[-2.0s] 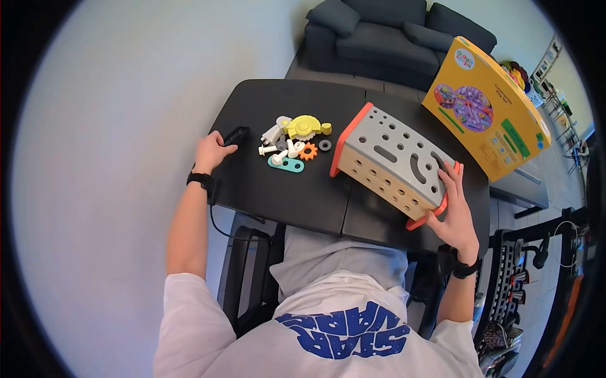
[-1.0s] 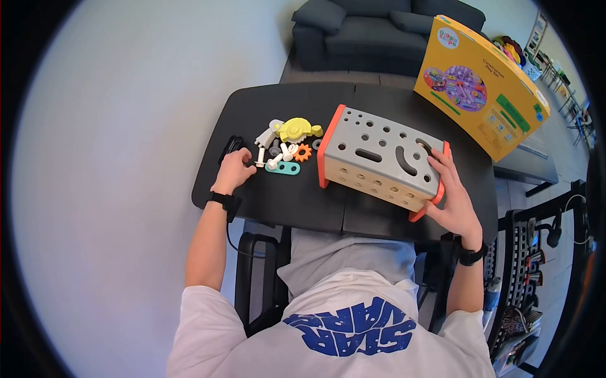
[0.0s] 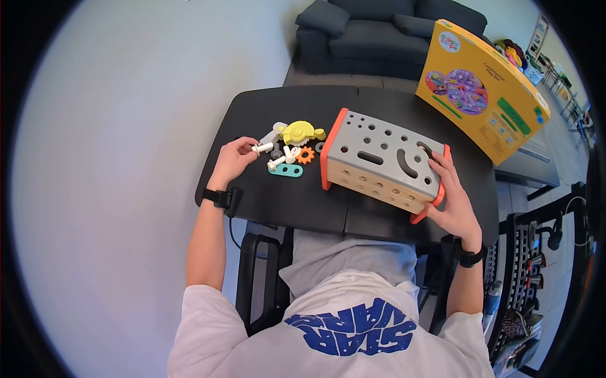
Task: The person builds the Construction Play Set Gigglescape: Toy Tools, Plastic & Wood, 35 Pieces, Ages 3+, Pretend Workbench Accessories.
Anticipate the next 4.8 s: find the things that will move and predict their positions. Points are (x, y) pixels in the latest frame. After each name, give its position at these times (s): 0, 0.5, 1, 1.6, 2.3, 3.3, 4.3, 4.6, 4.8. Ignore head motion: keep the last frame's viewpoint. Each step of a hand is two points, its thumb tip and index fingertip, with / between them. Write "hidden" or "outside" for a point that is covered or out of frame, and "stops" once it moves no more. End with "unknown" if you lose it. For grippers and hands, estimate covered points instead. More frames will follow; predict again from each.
white toy bolt: (263, 147) (312, 119) (418, 164) (434, 175) (435, 174) hidden hidden hidden hidden
left hand: (255, 152)/(254, 142) (301, 121)/(306, 110) (419, 162)/(426, 152) (436, 173)/(443, 169) (429, 174)/(435, 166) (445, 178)/(448, 170) (425, 186)/(435, 186) (431, 173)/(436, 169) (429, 177)/(436, 177)

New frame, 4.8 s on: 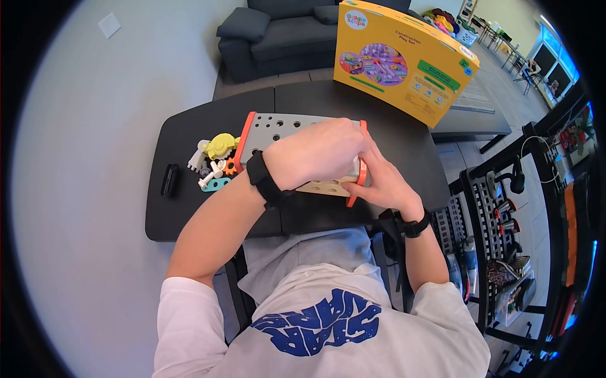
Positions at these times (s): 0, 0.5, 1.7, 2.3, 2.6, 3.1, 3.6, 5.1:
left hand: (344, 157)/(352, 155) (345, 157)/(349, 151) (333, 171)/(344, 166) (347, 158)/(353, 153) (337, 170)/(352, 165) (345, 160)/(355, 154) (346, 152)/(350, 150) (346, 164)/(354, 161)

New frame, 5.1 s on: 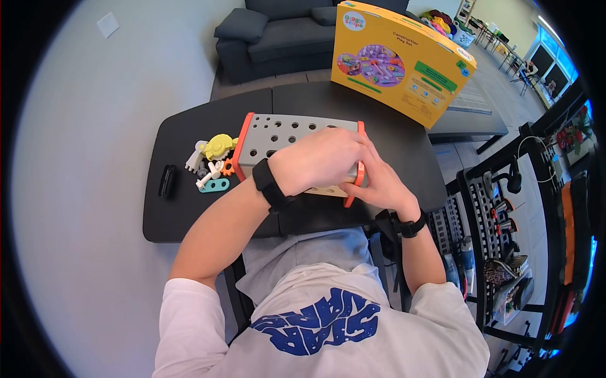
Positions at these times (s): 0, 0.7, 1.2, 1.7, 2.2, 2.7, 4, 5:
left hand: (344, 165)/(352, 162) (345, 158)/(350, 153) (349, 161)/(358, 155) (335, 171)/(347, 166) (348, 165)/(354, 159) (344, 158)/(347, 152) (349, 164)/(354, 156) (199, 163)/(197, 159)
right hand: (345, 183)/(346, 140) (344, 184)/(345, 140) (345, 184)/(345, 142) (344, 183)/(345, 141) (344, 183)/(346, 142) (343, 183)/(345, 139) (343, 184)/(346, 142) (351, 168)/(349, 134)

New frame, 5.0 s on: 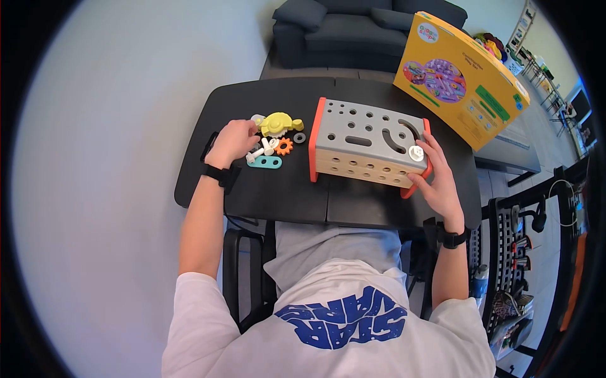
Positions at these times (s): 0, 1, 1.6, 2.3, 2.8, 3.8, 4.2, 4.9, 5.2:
wooden toy toolbox with red ends: (369, 145) (369, 145) (369, 145) (372, 144) (373, 149) (385, 152) (391, 165) (392, 174) (378, 168)
gray toy bolt: hidden (274, 127) (387, 189) (385, 180) (398, 173) (379, 144) stops
left hand: (255, 135)/(253, 131) (264, 128)/(265, 126) (371, 190)/(377, 186) (329, 153)/(328, 136) (342, 179)/(338, 157) (355, 190)/(359, 159) (352, 203)/(353, 176) (341, 211)/(345, 193) (312, 163)/(312, 148)
right hand: (413, 173)/(418, 140) (414, 174)/(424, 143) (379, 206)/(385, 188) (388, 190)/(391, 179) (402, 177)/(419, 186) (436, 134)/(436, 127) (446, 122)/(447, 115) (398, 105)/(406, 99) (382, 98)/(385, 92)

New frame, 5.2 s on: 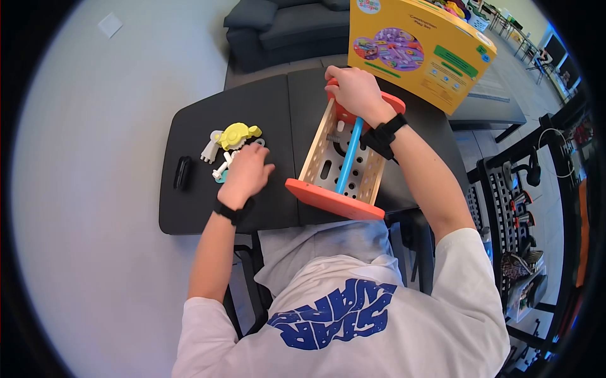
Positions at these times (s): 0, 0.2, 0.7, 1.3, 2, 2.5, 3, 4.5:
wooden toy toolbox with red ends: (345, 156) (344, 153) (351, 146) stops
gray toy nut: (260, 143) (261, 143) (278, 133) (315, 114) (326, 126) (331, 133) stops
left hand: (273, 168)/(270, 153) (263, 149)/(257, 142) (279, 141)/(275, 130) (315, 122)/(313, 100) (316, 131)/(320, 124) (314, 128)/(316, 131) (314, 130)/(317, 130) (315, 137)/(317, 130)
right hand: (328, 85)/(331, 78) (327, 84)/(330, 77) (322, 76)/(322, 70) (319, 108)/(314, 107) (358, 120)/(361, 114) (337, 139)/(343, 133) (335, 135)/(338, 128) (332, 134)/(333, 126)

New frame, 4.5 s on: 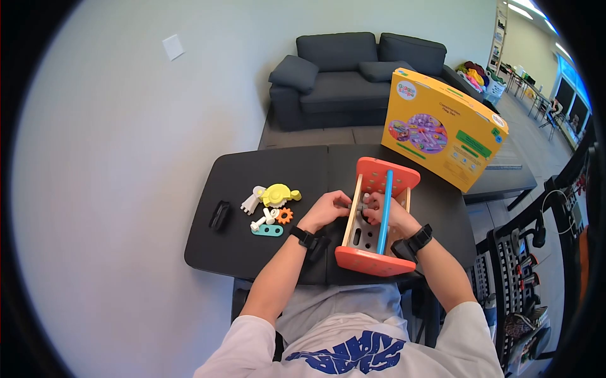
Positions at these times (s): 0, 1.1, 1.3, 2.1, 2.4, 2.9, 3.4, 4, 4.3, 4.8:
left hand: (349, 209)/(351, 203) (350, 198)/(351, 200) (350, 203)/(352, 204) (351, 205)/(353, 203) (350, 202)/(349, 198) (351, 202)/(353, 202) (351, 203)/(352, 203) (351, 204)/(353, 201) (345, 217)/(347, 209) (346, 256)/(352, 230)
right hand: (364, 207)/(365, 201) (362, 210)/(364, 208) (362, 206)/(364, 201) (361, 207)/(362, 207) (359, 205)/(362, 205) (358, 203)/(363, 211) (357, 200)/(360, 210) (359, 199)/(361, 210) (381, 206)/(380, 201) (411, 173)/(410, 161)

